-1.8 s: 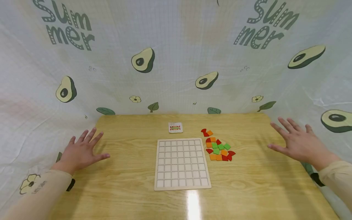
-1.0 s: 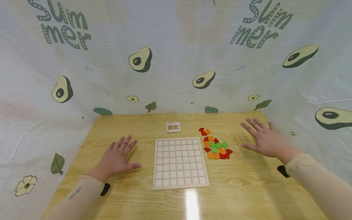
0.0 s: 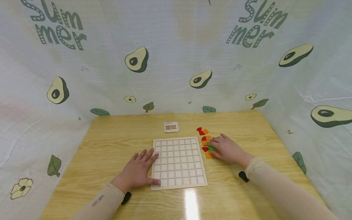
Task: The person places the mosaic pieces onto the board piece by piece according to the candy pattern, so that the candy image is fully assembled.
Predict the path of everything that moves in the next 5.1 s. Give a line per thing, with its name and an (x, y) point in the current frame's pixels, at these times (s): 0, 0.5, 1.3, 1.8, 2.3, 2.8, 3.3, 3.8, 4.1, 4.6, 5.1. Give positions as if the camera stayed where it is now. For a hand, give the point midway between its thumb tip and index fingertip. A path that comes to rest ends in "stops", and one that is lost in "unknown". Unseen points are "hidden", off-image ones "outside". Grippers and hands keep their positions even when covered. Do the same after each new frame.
red quarter-circle mosaic piece: (205, 149) (205, 149) (205, 149) (205, 149) (205, 148) (205, 147) (192, 142) (168, 148) (162, 150) (159, 152) (157, 154)
right hand: (210, 151) (207, 151) (205, 151) (205, 151) (205, 150) (204, 149) (191, 144) (166, 150) (160, 153) (157, 155) (156, 156)

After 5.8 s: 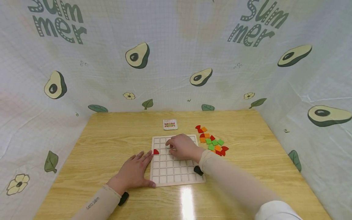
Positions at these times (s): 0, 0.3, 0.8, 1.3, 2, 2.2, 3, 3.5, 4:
red quarter-circle mosaic piece: (212, 137) (212, 137) (212, 137) (212, 137) (214, 139) (214, 138) (215, 137) (212, 137) (199, 139)
right hand: (168, 150) (195, 148) (216, 146) (220, 143) (217, 139) (217, 139) (217, 138) (214, 139) (200, 142)

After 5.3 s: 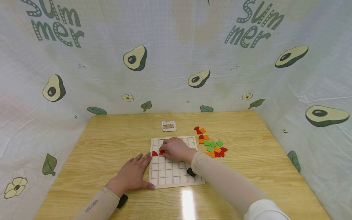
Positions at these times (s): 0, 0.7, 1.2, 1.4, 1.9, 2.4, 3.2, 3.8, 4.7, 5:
orange square mosaic piece: (206, 153) (206, 153) (206, 153) (206, 153) (206, 153) (206, 153) (205, 153) (207, 151) (186, 147) (174, 150)
right hand: (161, 155) (160, 155) (162, 154) (168, 152) (204, 148) (209, 157) (206, 155) (208, 152) (187, 148) (174, 151)

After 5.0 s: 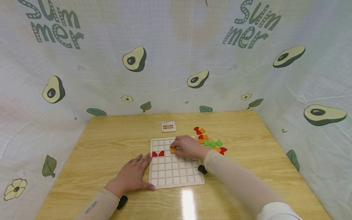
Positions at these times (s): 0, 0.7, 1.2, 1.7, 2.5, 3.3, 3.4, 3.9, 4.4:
right hand: (174, 151) (167, 154) (167, 154) (167, 154) (197, 146) (213, 156) stops

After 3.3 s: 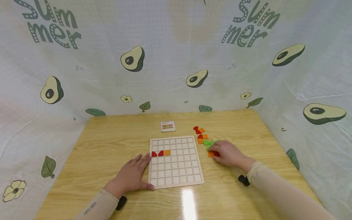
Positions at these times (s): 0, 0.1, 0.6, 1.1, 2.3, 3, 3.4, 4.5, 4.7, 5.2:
orange square mosaic piece: (211, 154) (211, 154) (210, 155) (210, 155) (209, 154) (200, 149) (187, 148) (173, 153) stops
right hand: (212, 156) (212, 156) (211, 157) (211, 157) (210, 155) (200, 151) (187, 150) (173, 154) (173, 154) (192, 146)

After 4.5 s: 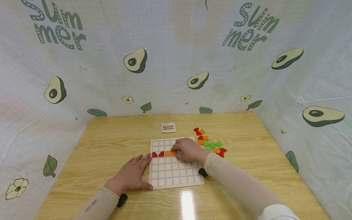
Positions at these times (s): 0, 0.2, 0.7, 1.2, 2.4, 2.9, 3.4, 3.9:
right hand: (173, 155) (174, 154) (192, 147) (209, 145) (217, 157) stops

